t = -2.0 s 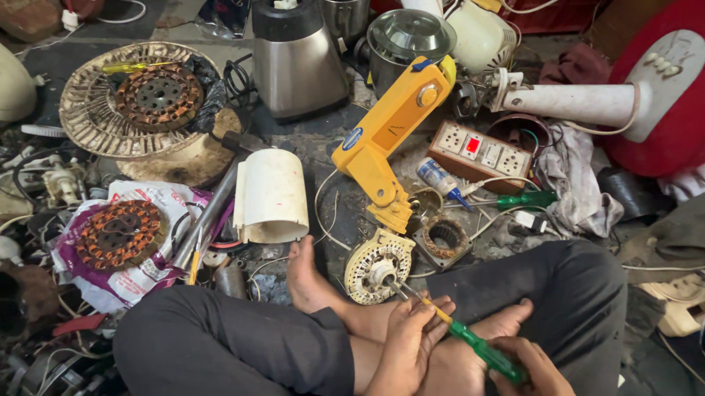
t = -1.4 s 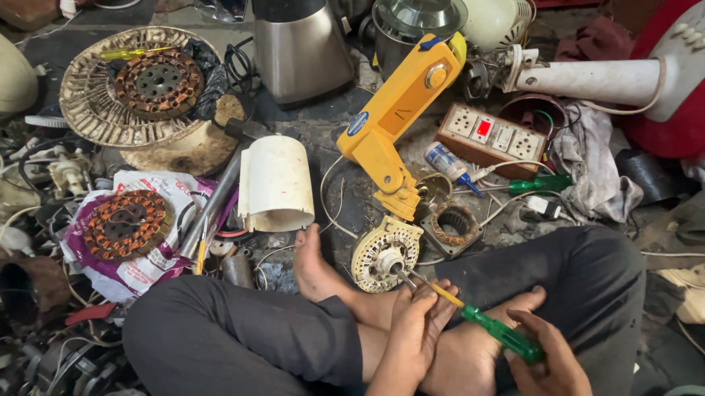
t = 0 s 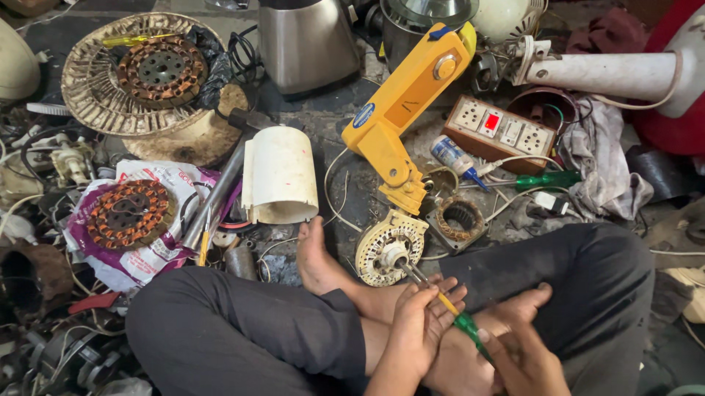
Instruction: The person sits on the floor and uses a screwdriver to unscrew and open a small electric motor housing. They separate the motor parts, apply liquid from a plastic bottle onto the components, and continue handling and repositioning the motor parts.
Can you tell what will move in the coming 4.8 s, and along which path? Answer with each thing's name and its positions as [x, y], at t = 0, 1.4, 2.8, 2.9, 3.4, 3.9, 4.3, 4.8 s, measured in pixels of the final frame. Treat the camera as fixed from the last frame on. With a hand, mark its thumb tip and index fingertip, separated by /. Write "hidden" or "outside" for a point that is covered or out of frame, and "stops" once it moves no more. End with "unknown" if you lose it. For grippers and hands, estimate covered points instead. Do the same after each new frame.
green-handled screwdriver: [463, 321] [498, 312] [449, 339] [449, 339] [446, 331] [452, 333] [486, 361] [520, 370]
cream perforated motor end cover: [390, 251] [392, 250] [391, 253] [391, 254] [390, 251] [392, 256] [409, 277] [414, 281]
left hand: [433, 290]/[436, 279] [374, 271]/[358, 255] [370, 269]/[356, 259] [369, 268]/[356, 261] [374, 277]/[359, 270] [381, 284]/[368, 273] [388, 303]/[386, 284] [393, 305]/[397, 274]
right hand: [482, 338]/[491, 313] [510, 341]/[525, 318] [475, 357]/[470, 342] [474, 356]/[468, 341] [470, 341]/[468, 328] [462, 346]/[469, 322] [502, 384]/[500, 334] outside/[539, 361]

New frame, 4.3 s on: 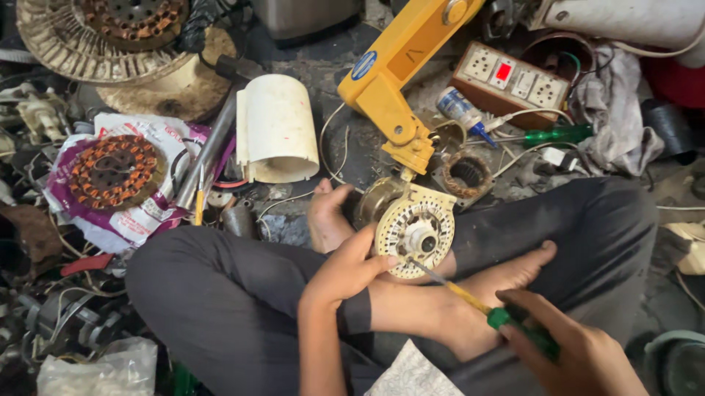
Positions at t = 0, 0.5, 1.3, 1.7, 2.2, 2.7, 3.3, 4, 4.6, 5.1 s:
green-handled screwdriver: [493, 315] [526, 322] [584, 314] [574, 316] stops
cream perforated motor end cover: [415, 234] [419, 239] [325, 170] [449, 241] [480, 257] outside [663, 308] stops
brass-coloured metal motor housing: [378, 202] [378, 202] [378, 202] [378, 202] [378, 202] [378, 202] [395, 207] [390, 209] [391, 204] [390, 203]
left hand: [394, 260]/[391, 242] [401, 262]/[404, 231] [329, 208]/[315, 189] [423, 269]/[426, 228] [448, 272]/[452, 253] [397, 228]/[403, 203] [436, 231]/[385, 184] [404, 227]/[383, 199] [398, 209]/[380, 198] [394, 209]/[376, 197]
right hand: [507, 335]/[507, 289] [551, 357]/[545, 313] [598, 340]/[607, 329] [490, 255]/[479, 238] [533, 272]/[518, 250] outside outside [462, 283]/[469, 254] [406, 226]/[415, 224] [533, 258]/[527, 261]

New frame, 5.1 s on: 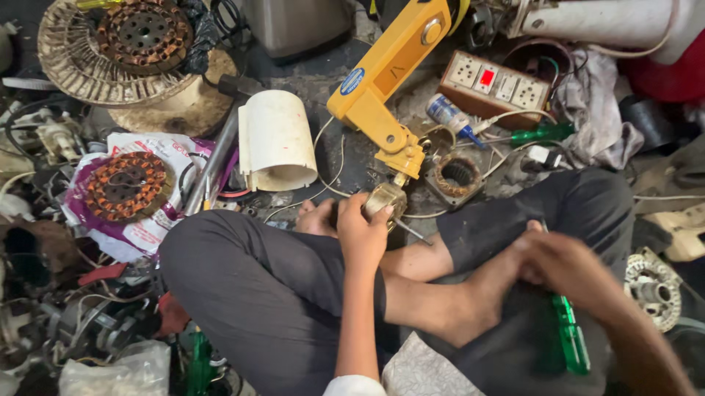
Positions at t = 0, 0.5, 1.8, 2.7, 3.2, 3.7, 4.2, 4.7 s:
brass-coloured metal motor housing: [386, 205] [384, 203] [381, 204] [392, 210] [393, 206] [395, 200] [400, 196] [400, 208]
steel rotor with shaft: [405, 227] hidden hidden [409, 223] hidden hidden hidden [371, 216]
left hand: [389, 209]/[371, 199] [381, 204]/[366, 199] [404, 206]/[377, 189] [374, 180]/[379, 196] [368, 177]/[372, 191] [377, 186]/[374, 192] [411, 203]/[386, 194] [261, 260]/[253, 259]
right hand: [523, 249]/[517, 253] [396, 234]/[403, 223] [409, 220]/[405, 214] [416, 227]/[409, 214] [428, 238]/[411, 222] [416, 243]/[394, 222] [396, 254]/[390, 214] [387, 247]/[386, 208]

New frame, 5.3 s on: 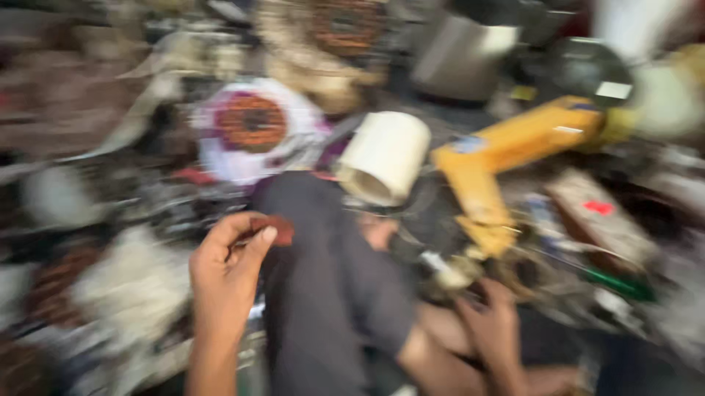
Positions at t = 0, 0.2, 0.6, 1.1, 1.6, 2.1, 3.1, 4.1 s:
steel rotor with shaft: hidden hidden hidden hidden [436, 251] [432, 248] [463, 293] [457, 289]
small reddish-brown sandpaper piece: [275, 230] [444, 277] [492, 283] [462, 302] [457, 294] [458, 295] hidden hidden
left hand: [281, 237]/[281, 229] [441, 270]/[451, 262] [479, 285]/[466, 238] [442, 296]/[451, 247] [446, 292]/[454, 254] [444, 282]/[452, 253] stops
right hand: [453, 286]/[476, 266] [495, 271]/[487, 264] [494, 282]/[500, 272] [470, 316]/[477, 299] [463, 291]/[464, 285] [451, 274]/[446, 277] [476, 315]/[479, 314] [468, 308]/[470, 309]

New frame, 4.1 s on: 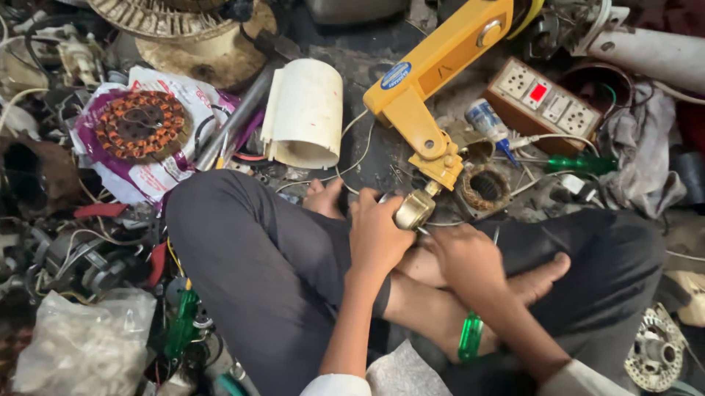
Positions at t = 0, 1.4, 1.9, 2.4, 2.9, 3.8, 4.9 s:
steel rotor with shaft: [422, 230] [423, 230] [424, 233] [423, 232] [425, 232] [394, 214] [391, 210]
small reddish-brown sandpaper piece: hidden hidden [446, 257] [446, 256] [446, 256] [562, 208] [562, 208]
left hand: [406, 230]/[404, 201] [407, 227]/[404, 201] [405, 230]/[403, 201] [403, 229]/[402, 203] [403, 227]/[401, 201] [381, 228]/[402, 202] [381, 228]/[377, 213]
right hand: [437, 246]/[440, 245] [431, 248]/[437, 247] [440, 244]/[438, 245] [431, 241]/[439, 243] [450, 256]/[451, 265] [425, 264]/[456, 225] [399, 247]/[418, 183]

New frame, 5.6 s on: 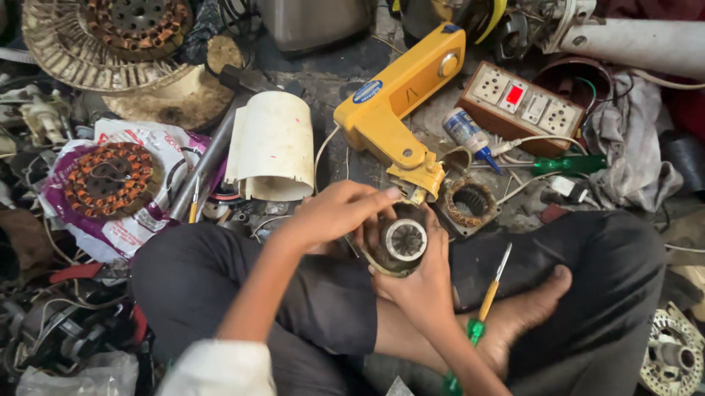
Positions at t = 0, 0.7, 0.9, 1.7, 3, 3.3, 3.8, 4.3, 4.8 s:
brass-coloured metal motor housing: [394, 236] [373, 215] [373, 216] [364, 206] [378, 211] [379, 210] stops
steel rotor with shaft: [405, 240] [389, 245] [393, 238] [387, 221] [399, 244] [398, 236] [396, 246] [399, 246] [401, 241]
left hand: [391, 197]/[388, 219] [363, 249]/[366, 192] [361, 234]/[345, 186] [367, 213]/[366, 206] [374, 214]/[374, 208] [376, 214]/[375, 206] stops
right hand: [373, 268]/[429, 209] [375, 266]/[400, 219] [378, 243]/[380, 234] [375, 228]/[380, 218] [401, 223]/[392, 246] [386, 250]/[405, 229] [393, 235]/[382, 245] [397, 233]/[386, 239] [395, 245]/[406, 235]

